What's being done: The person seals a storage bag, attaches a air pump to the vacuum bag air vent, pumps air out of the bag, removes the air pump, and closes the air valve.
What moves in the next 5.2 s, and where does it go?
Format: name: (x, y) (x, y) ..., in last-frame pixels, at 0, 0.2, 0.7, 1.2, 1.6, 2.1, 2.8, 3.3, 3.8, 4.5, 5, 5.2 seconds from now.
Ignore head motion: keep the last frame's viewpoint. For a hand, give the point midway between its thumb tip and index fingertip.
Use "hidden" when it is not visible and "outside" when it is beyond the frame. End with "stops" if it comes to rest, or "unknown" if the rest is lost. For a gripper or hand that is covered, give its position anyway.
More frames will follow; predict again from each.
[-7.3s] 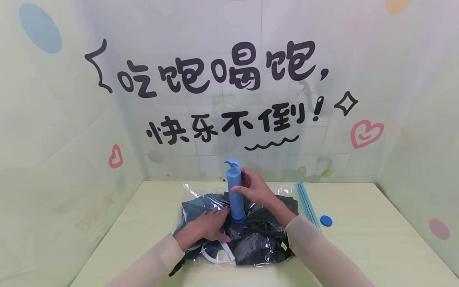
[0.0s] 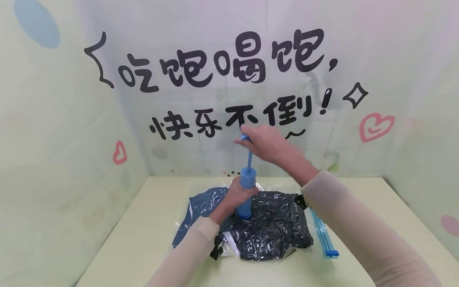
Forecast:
left hand: (250, 188) (249, 187) (251, 184) (252, 184) (234, 202) (222, 216) stops
right hand: (236, 144) (234, 159) (235, 167) (235, 173) (236, 174) (236, 179) (237, 181) (237, 181) (236, 181) (237, 178) (235, 181) (235, 183)

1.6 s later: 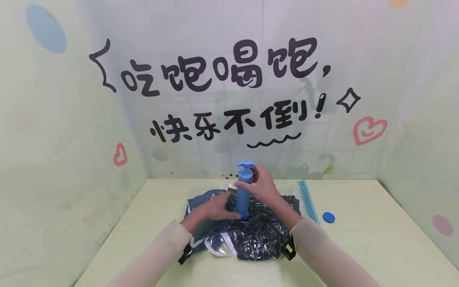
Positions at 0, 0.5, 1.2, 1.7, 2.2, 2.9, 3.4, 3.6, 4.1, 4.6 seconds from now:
left hand: (232, 203) (220, 217) stops

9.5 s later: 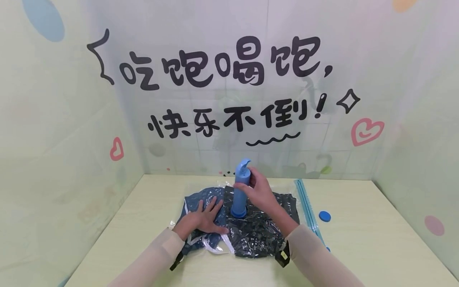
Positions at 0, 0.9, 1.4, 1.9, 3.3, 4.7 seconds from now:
blue hand air pump: (241, 191) (241, 191) (241, 190) (241, 190) (243, 189) (340, 209)
right hand: (230, 177) (232, 175) (232, 173) (235, 174) (237, 177) (329, 194)

